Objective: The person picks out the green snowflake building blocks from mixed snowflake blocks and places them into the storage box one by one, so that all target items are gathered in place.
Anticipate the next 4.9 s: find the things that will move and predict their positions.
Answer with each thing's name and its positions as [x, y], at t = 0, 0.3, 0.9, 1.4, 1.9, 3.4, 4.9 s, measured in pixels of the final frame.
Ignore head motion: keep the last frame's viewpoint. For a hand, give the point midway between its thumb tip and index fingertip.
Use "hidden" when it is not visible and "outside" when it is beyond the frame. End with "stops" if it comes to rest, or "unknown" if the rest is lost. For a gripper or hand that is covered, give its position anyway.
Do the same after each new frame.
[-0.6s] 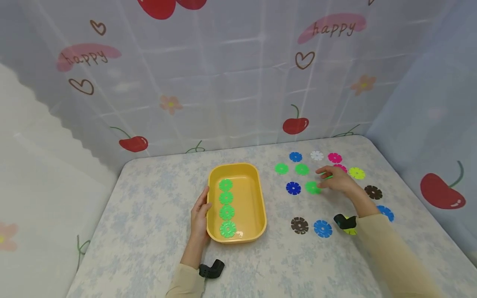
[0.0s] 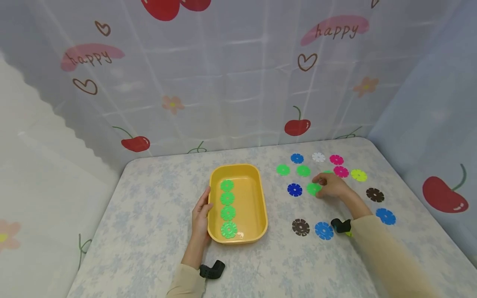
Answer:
green snowflake block: [314, 189] [314, 189] [318, 189] [294, 178] [256, 193] [246, 224] [246, 227]
right hand: [317, 189] [317, 189] [323, 184] [299, 173] [259, 187] [248, 217] [276, 182]

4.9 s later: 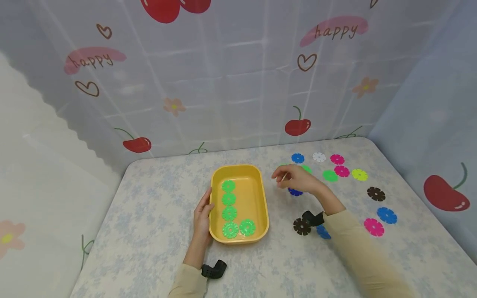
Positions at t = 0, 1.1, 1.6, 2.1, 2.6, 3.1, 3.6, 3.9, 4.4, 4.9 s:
green snowflake block: [330, 176] [330, 176] [329, 175] [329, 176] [325, 177] [289, 176] [251, 185] [244, 194] [242, 207] [245, 209]
right hand: [277, 182] [339, 173] [335, 175] [334, 176] [333, 174] [296, 172] [256, 180] [247, 189] [245, 199] [248, 202]

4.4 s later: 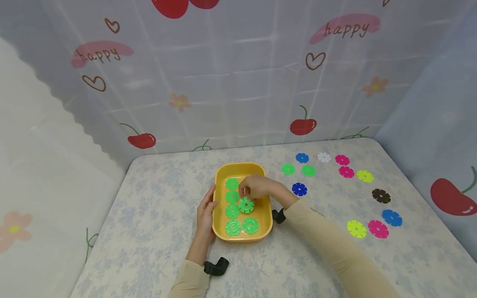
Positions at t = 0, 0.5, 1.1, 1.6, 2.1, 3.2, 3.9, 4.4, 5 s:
right hand: [249, 197] [251, 200] [250, 202] [250, 201] [243, 194] [311, 158] [312, 168] stops

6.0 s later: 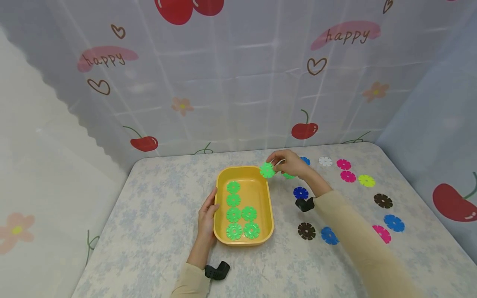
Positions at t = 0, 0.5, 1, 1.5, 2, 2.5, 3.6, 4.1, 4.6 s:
green snowflake block: [267, 171] [246, 183] [243, 191] [246, 195] [248, 196] stops
right hand: [272, 166] [249, 178] [246, 186] [248, 189] [251, 190] [250, 192] [248, 183] [285, 164] [295, 164]

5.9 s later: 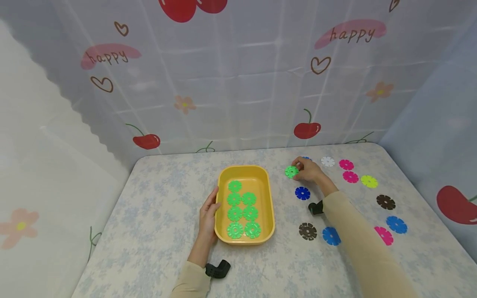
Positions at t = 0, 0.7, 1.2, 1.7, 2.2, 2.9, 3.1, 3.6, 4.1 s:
green snowflake block: [291, 171] [292, 172] [278, 165] [253, 170] [249, 179] [248, 183] stops
right hand: [295, 172] [299, 169] [282, 161] [257, 164] [252, 171] [248, 175] [248, 175] [250, 178] [252, 176]

